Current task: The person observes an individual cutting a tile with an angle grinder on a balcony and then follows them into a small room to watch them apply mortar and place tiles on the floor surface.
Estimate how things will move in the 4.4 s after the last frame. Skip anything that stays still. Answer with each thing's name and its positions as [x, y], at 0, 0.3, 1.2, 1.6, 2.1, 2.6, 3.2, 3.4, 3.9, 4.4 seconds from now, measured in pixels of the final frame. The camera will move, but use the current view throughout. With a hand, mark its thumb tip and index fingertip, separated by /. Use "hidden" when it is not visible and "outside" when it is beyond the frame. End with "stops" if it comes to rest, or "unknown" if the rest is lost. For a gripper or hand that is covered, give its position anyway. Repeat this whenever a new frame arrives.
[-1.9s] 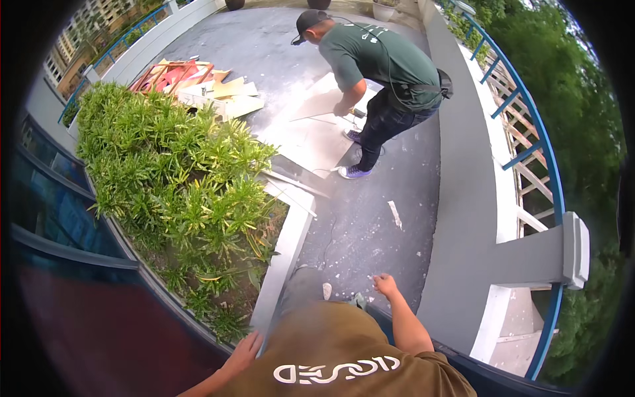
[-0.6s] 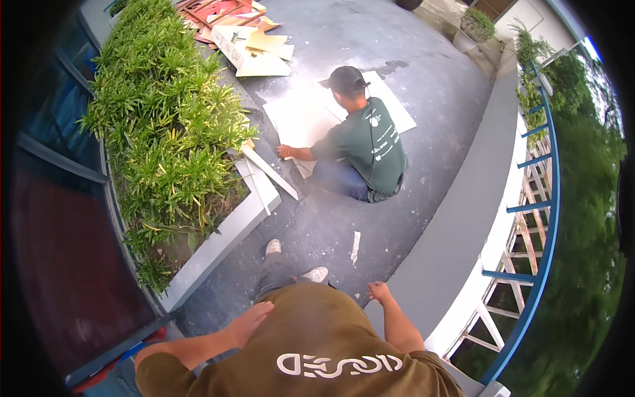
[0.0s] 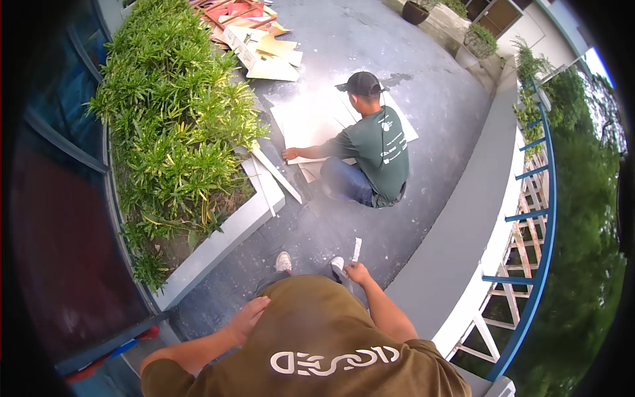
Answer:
left hand: [266, 328]/[269, 307] [267, 325]/[269, 304] [255, 325]/[256, 302] [253, 325]/[253, 302] [253, 315]/[256, 305] [257, 327]/[257, 306] stops

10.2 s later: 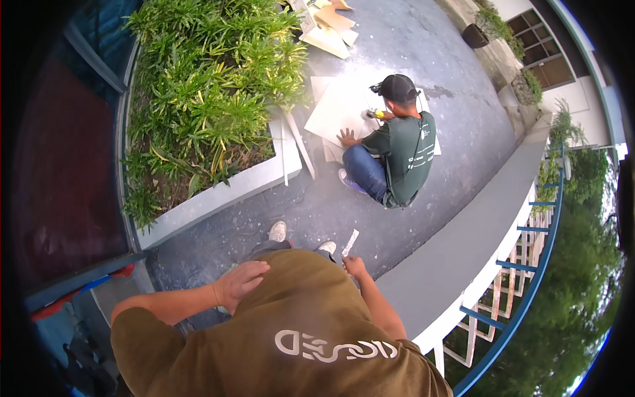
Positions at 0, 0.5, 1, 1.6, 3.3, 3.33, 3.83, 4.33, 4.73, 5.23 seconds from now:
left hand: [255, 306]/[265, 279] [254, 313]/[265, 282] [255, 308]/[266, 283] [256, 306]/[265, 279] [256, 300]/[264, 281] [256, 300]/[264, 281] [251, 321]/[264, 281] [251, 323]/[265, 282] [251, 323]/[266, 283] [256, 312]/[266, 283]

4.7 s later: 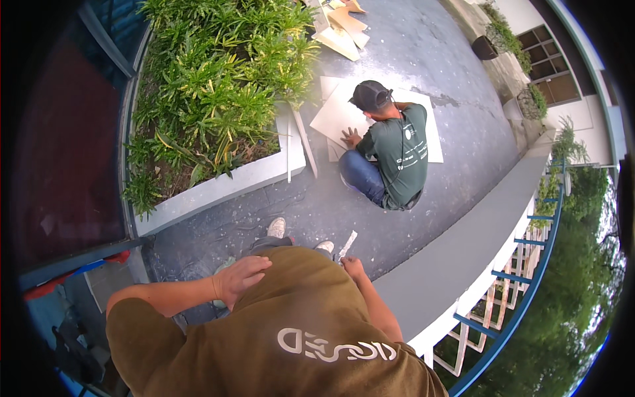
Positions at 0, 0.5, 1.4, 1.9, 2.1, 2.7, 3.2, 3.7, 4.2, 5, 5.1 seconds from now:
left hand: [248, 315]/[266, 275] [254, 304]/[267, 275] [251, 311]/[266, 274] [254, 311]/[268, 277] [254, 311]/[267, 278] [254, 310]/[268, 278] [254, 309]/[266, 276] [254, 310]/[267, 278] [251, 321]/[269, 279] [255, 309]/[268, 278] [255, 309]/[268, 277]

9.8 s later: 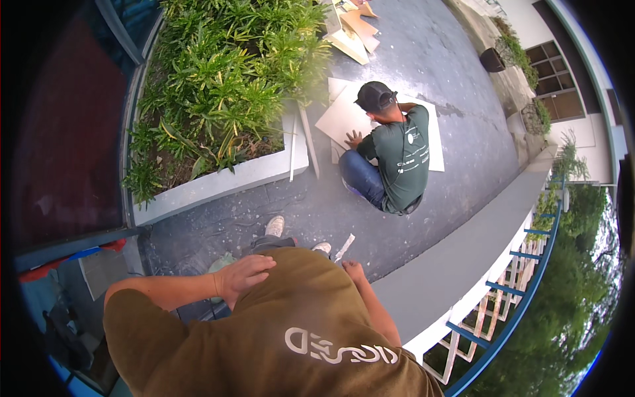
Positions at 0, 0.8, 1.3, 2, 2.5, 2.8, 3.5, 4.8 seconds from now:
right hand: [342, 261]/[343, 267] outside outside [343, 246]/[344, 233] [337, 258]/[340, 263] [341, 262]/[344, 268] [341, 253]/[345, 259] [338, 256]/[341, 261]

